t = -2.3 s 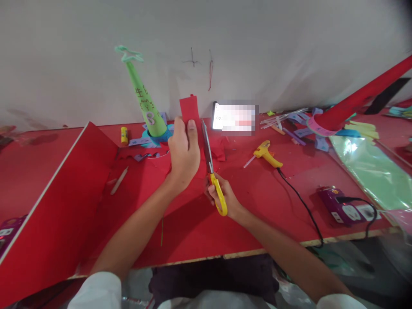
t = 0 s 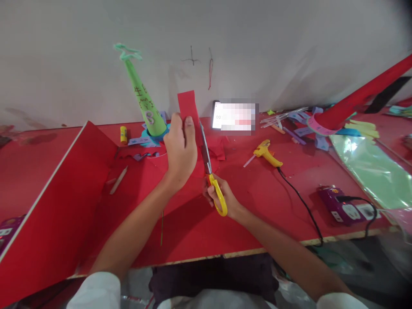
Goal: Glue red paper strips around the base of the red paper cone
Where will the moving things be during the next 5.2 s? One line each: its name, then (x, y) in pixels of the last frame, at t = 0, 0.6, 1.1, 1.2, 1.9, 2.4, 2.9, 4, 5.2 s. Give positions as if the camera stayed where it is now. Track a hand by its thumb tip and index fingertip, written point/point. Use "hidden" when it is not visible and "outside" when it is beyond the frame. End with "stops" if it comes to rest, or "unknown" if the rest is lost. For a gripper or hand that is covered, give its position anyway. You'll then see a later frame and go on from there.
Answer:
stack of red paper strips: (189, 112) (188, 113) (185, 110) (185, 111) (180, 109) (177, 108) (179, 109) stops
left hand: (191, 115)/(187, 134) (192, 115)/(186, 134) (187, 114)/(184, 133) (187, 114)/(184, 132) (184, 113)/(182, 129) (183, 110)/(179, 128) (183, 112)/(180, 128) (183, 112)/(181, 129) (183, 114)/(183, 129)

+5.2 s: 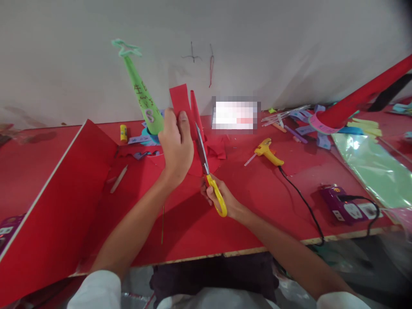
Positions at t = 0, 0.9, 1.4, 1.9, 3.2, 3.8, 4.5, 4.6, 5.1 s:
stack of red paper strips: (181, 106) (180, 107) (179, 106) (180, 106) (184, 103) (183, 102) (191, 105) (194, 106) (199, 111)
left hand: (183, 111)/(184, 127) (185, 111)/(181, 129) (185, 111)/(183, 127) (185, 108)/(182, 128) (191, 110)/(188, 131) (191, 110)/(186, 131) (200, 112)/(188, 135) (202, 114)/(189, 137) (209, 118)/(194, 139)
right hand: (208, 187)/(207, 190) (208, 187)/(209, 190) (211, 187)/(206, 190) (211, 186)/(206, 190) (213, 186)/(207, 192) (216, 187)/(205, 195) (215, 184)/(202, 192) stops

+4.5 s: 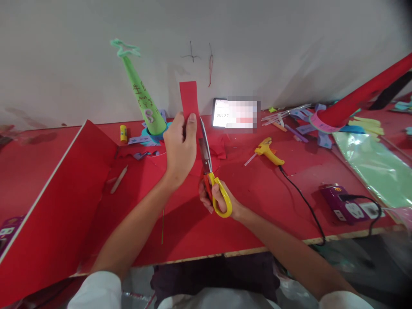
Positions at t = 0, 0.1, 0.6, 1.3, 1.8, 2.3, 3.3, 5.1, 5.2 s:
yellow-handled scissors: (211, 173) (212, 173) (214, 172) (215, 171) (217, 169) (219, 168) (222, 166) (188, 191) (189, 190)
stack of red paper strips: (190, 105) (192, 106) (198, 111) (200, 113) (203, 115) (209, 119) (214, 126) (219, 122) (216, 128)
left hand: (198, 111)/(187, 135) (201, 114)/(188, 137) (208, 118)/(193, 139) (210, 119)/(194, 140) (212, 121)/(197, 142) (215, 124)/(200, 144) (216, 133)/(206, 149) (210, 135)/(212, 133) (205, 134)/(210, 129)
right hand: (215, 184)/(202, 192) (215, 183)/(202, 191) (216, 182)/(206, 189) (216, 180)/(205, 187) (216, 180)/(210, 189) (219, 176)/(209, 185) (221, 175)/(213, 185) (196, 187)/(195, 187) (204, 177)/(201, 178)

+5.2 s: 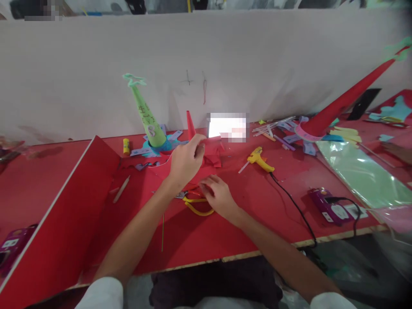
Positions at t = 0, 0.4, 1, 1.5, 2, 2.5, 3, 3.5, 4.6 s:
stack of red paper strips: (210, 141) (216, 158) (230, 155) (228, 154) (226, 156) (219, 155) (220, 158) (218, 159) (216, 156)
left hand: (201, 145)/(205, 142) (205, 155)/(211, 154) (209, 159)/(215, 158) (212, 171)/(215, 167) (210, 169)/(211, 169) (208, 152)/(212, 151) (215, 154)/(218, 154) (213, 154)/(217, 153) (209, 148)/(211, 147)
right hand: (201, 184)/(198, 186) (227, 159)/(219, 154) (232, 160)/(236, 155) (231, 160)/(233, 156) (228, 161)/(231, 156) (226, 161)/(226, 158) (221, 163)/(222, 162) (218, 163)/(221, 167) (221, 160)/(228, 172)

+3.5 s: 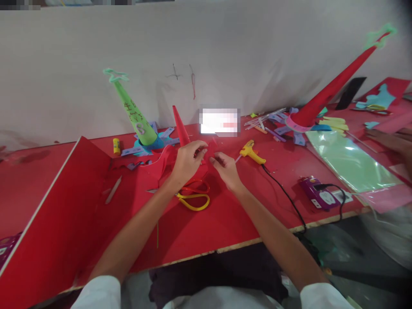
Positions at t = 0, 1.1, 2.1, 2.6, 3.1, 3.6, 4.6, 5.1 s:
stack of red paper strips: (210, 154) (207, 152) (207, 152) (207, 154) (224, 152) (230, 147) (218, 151) (220, 149)
left hand: (205, 150)/(208, 149) (199, 144)/(202, 143) (198, 142)/(197, 147) (202, 146)/(201, 146) (203, 153)/(206, 156) (213, 175)/(216, 172) (199, 179)/(194, 180) (208, 172)/(210, 167)
right hand: (210, 158)/(213, 162) (212, 156)/(220, 167) (213, 156)/(212, 166) (207, 160)/(210, 165) (223, 152)/(223, 159) (226, 151)/(228, 157) (219, 154)/(221, 162) (221, 152)/(223, 161)

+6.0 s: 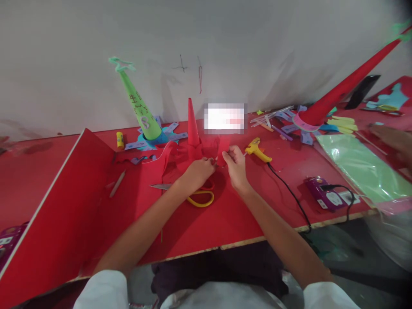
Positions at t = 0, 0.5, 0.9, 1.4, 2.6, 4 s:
stack of red paper strips: (223, 149) (225, 148) (220, 149) (214, 143) (209, 147) (209, 147)
single red paper strip: hidden hidden (213, 149) (201, 174) (202, 174) (188, 175)
left hand: (209, 168)/(213, 167) (214, 170)/(214, 167) (213, 150)/(216, 142) (197, 161)/(197, 160) (196, 166)/(192, 166) (193, 162)/(188, 163)
right hand: (223, 152)/(225, 153) (224, 152)/(226, 152) (221, 154)/(224, 153) (215, 152)/(216, 151) (206, 155)/(204, 157) (200, 176)/(189, 178)

